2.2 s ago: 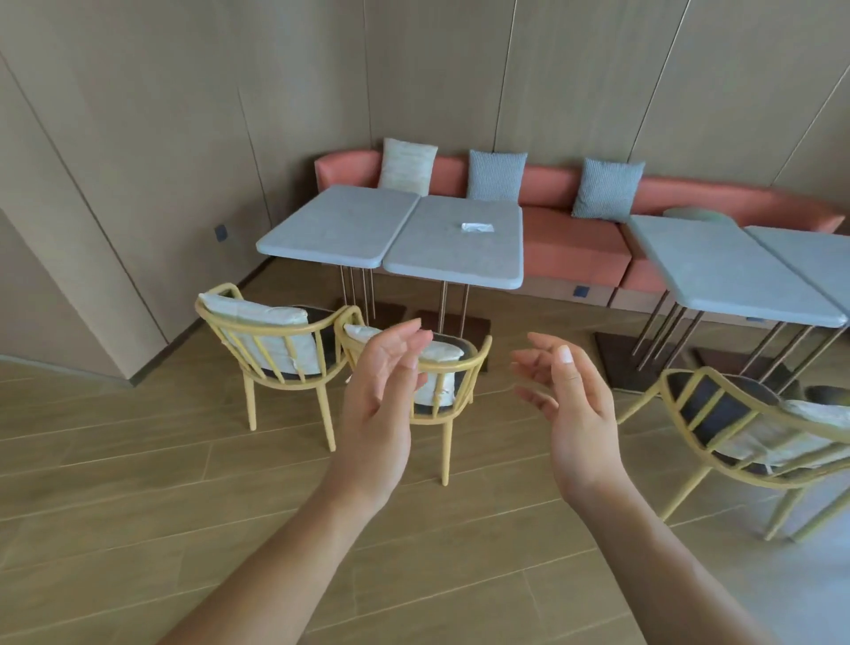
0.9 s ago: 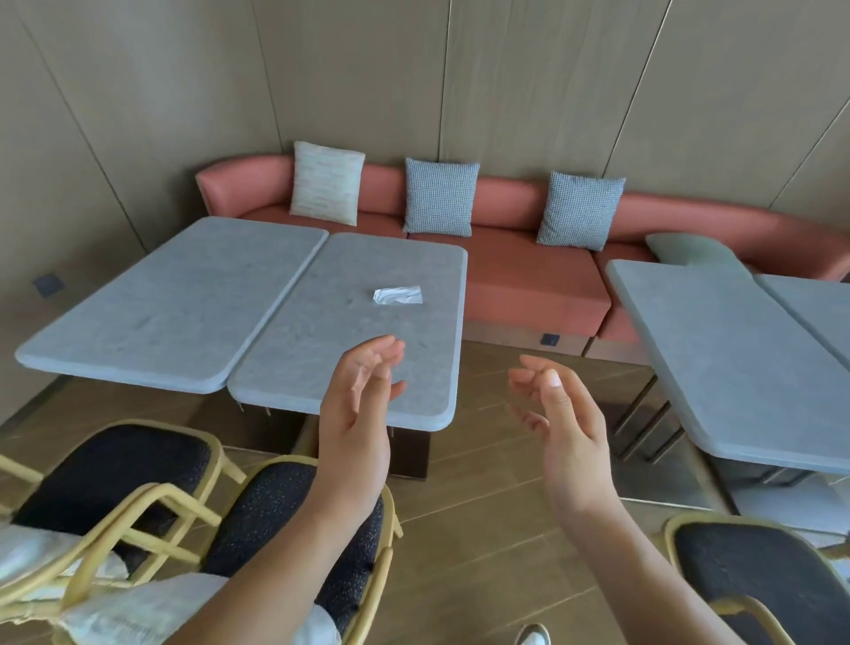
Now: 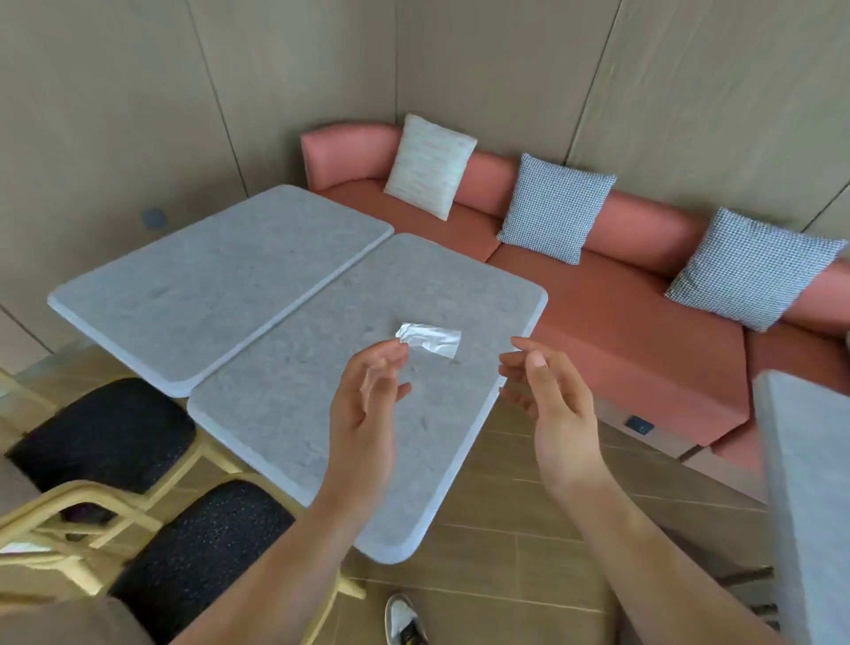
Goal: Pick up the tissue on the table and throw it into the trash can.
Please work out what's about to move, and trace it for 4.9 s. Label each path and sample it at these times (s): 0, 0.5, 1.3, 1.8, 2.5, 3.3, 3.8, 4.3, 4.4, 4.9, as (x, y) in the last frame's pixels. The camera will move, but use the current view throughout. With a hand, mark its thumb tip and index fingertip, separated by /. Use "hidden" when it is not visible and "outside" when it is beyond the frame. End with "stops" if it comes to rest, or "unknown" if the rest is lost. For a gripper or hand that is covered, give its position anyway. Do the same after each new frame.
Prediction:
white tissue: (430, 339) (430, 339) (416, 340) (416, 349) (283, 385) hidden hidden hidden hidden hidden
left hand: (386, 365)/(403, 344) (386, 285)/(380, 267) (395, 286)/(385, 274) (382, 304)/(365, 304) (288, 436)/(246, 450) unknown
right hand: (533, 354)/(507, 344) (466, 265)/(458, 262) (428, 339)/(413, 323) (429, 339)/(417, 341) (277, 367)/(288, 376) unknown

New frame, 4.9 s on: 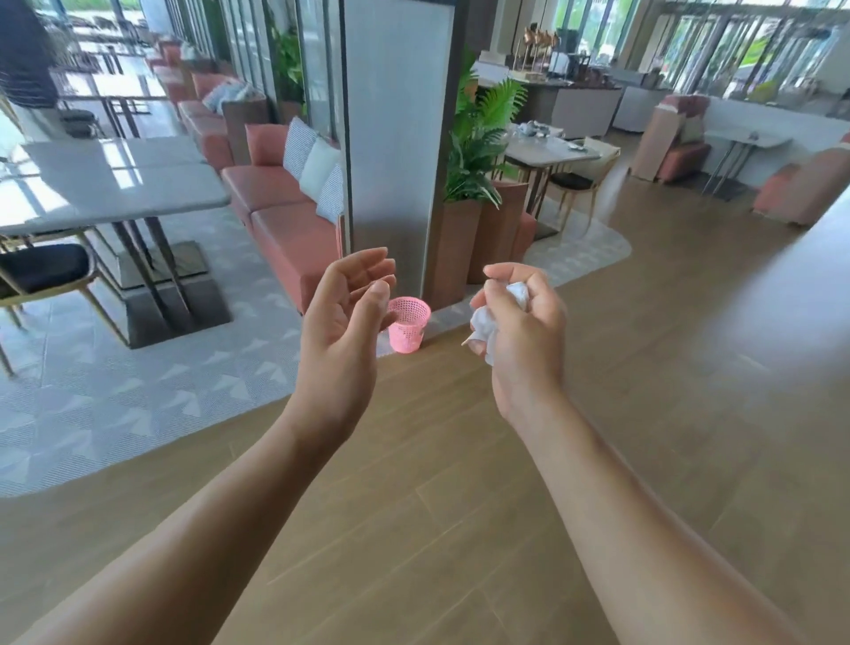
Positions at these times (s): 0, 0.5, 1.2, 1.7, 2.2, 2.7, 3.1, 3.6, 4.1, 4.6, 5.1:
white tissue: (487, 323) (443, 217) (436, 171) (420, 175) (417, 222) (418, 290) (405, 298) (385, 254) hidden hidden hidden
left hand: (376, 282)/(382, 254) (374, 191)/(378, 176) (385, 155)/(385, 148) (382, 156)/(383, 151) (389, 198)/(387, 197) (389, 248)/(386, 249) (379, 266)/(377, 264) (351, 244)/(347, 241) (286, 180)/(274, 178) (202, 113)/(191, 103) (94, 61)/(76, 53)
right hand: (490, 285)/(486, 277) (436, 200)/(436, 194) (431, 159)/(433, 158) (416, 168)/(418, 165) (413, 214)/(413, 213) (415, 280)/(416, 281) (410, 286)/(409, 288) (371, 238)/(368, 240) (316, 166)/(308, 170) (244, 90)/(232, 94) (135, 47)/(122, 50)

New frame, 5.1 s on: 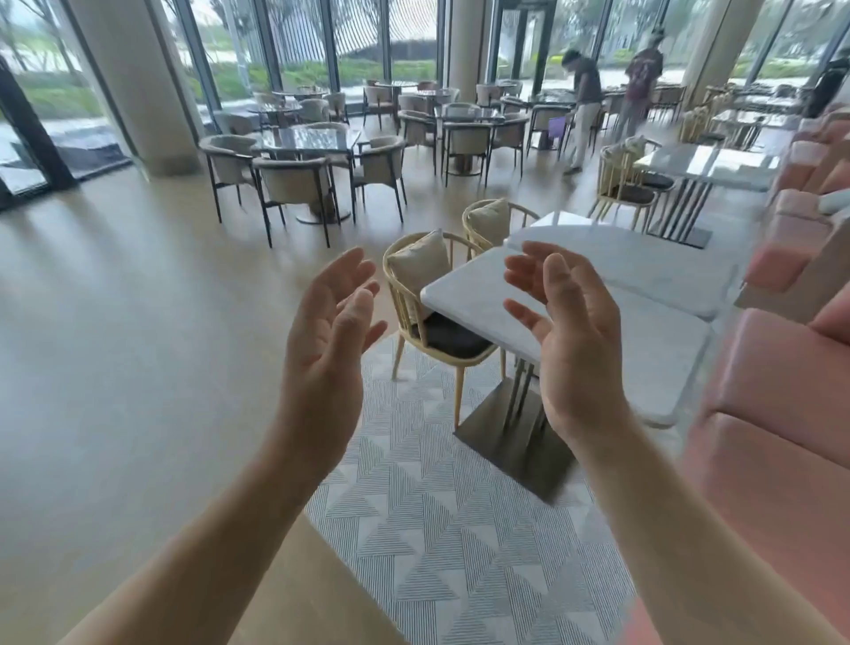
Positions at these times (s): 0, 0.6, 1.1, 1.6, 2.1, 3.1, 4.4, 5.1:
left hand: (364, 293)/(366, 254) (303, 166)/(306, 153) (277, 140)/(282, 133) (295, 125)/(299, 122) (324, 119)/(328, 116) (420, 97)/(426, 97) (516, 90)/(521, 91) (574, 88)/(578, 87)
right hand: (554, 259)/(524, 249) (397, 148)/(385, 150) (344, 135)/(338, 136) (344, 121)/(341, 123) (369, 113)/(368, 117) (445, 98)/(444, 99) (532, 91)/(532, 92) (591, 88)/(591, 89)

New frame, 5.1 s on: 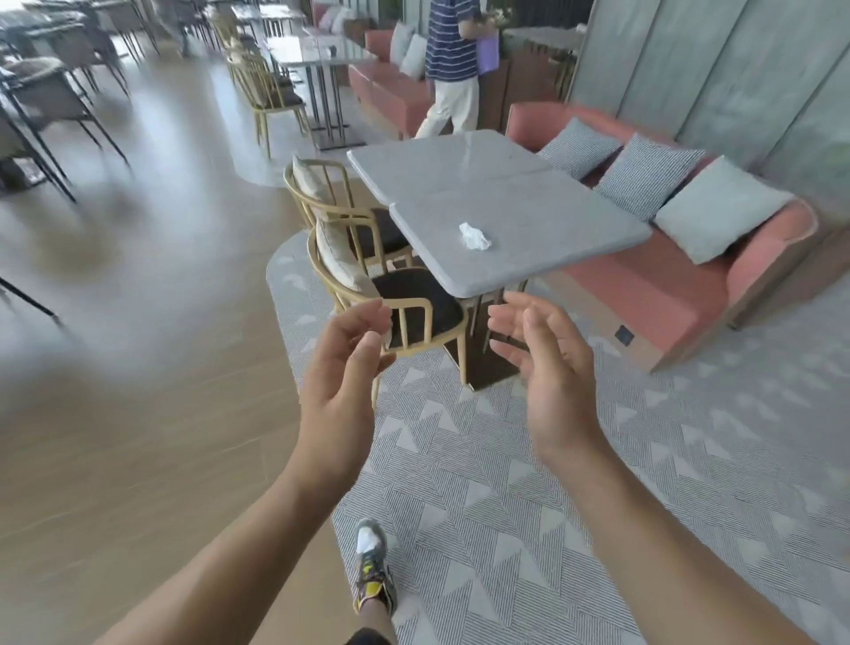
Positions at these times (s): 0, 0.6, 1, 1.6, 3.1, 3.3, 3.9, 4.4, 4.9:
crumpled white tissue: (474, 237) (474, 237) (474, 237) (469, 232) (590, 212) (636, 252) outside hidden hidden
left hand: (371, 334)/(391, 308) (405, 164)/(416, 161) (449, 154)/(452, 153) (452, 164)/(451, 166) (551, 170)/(563, 176) (604, 198)/(622, 201) outside unknown
right hand: (528, 306)/(502, 296) (490, 159)/(480, 157) (496, 164)/(495, 164) (477, 235)/(470, 221) (585, 185)/(580, 195) (648, 213)/(631, 235) outside unknown

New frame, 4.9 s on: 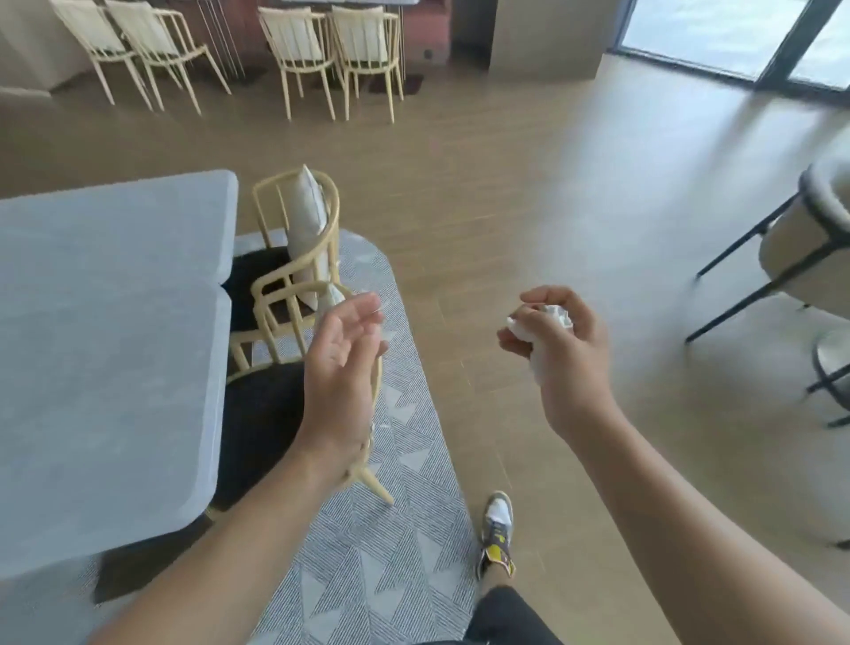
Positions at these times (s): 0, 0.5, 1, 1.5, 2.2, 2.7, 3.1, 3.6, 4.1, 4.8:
crumpled white tissue: (545, 323) (552, 138) (474, 59) (419, 12) outside outside outside outside outside outside
left hand: (375, 324)/(381, 303) (430, 138)/(430, 128) (386, 55)/(384, 48) (353, 7)/outside outside outside outside outside outside outside
right hand: (514, 319)/(519, 302) (536, 131)/(539, 123) (461, 53)/(463, 46) (409, 5)/(409, 2) outside outside outside outside outside outside

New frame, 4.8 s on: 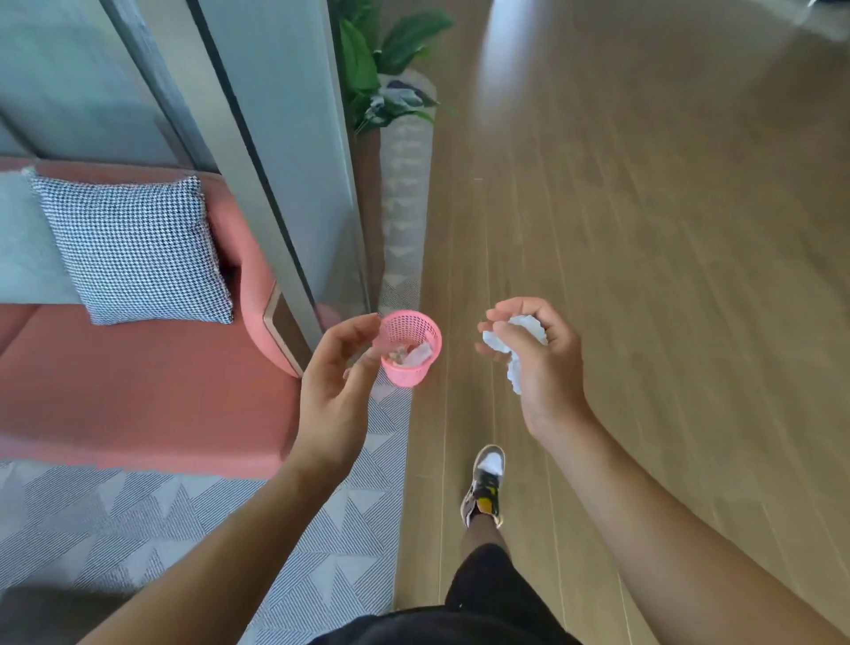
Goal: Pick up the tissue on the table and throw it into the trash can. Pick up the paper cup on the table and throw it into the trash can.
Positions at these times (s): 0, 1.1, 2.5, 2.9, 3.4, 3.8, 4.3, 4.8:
crumpled white tissue: (518, 340) (433, 310) (412, 290) hidden hidden hidden hidden hidden
left hand: (380, 350)/(381, 323) (402, 291)/(397, 282) (373, 310)/(352, 300) (343, 489)/(301, 467) unknown
right hand: (497, 329)/(495, 318) (424, 299)/(426, 299) (405, 258)/(385, 264) (413, 336)/(367, 340) outside unknown

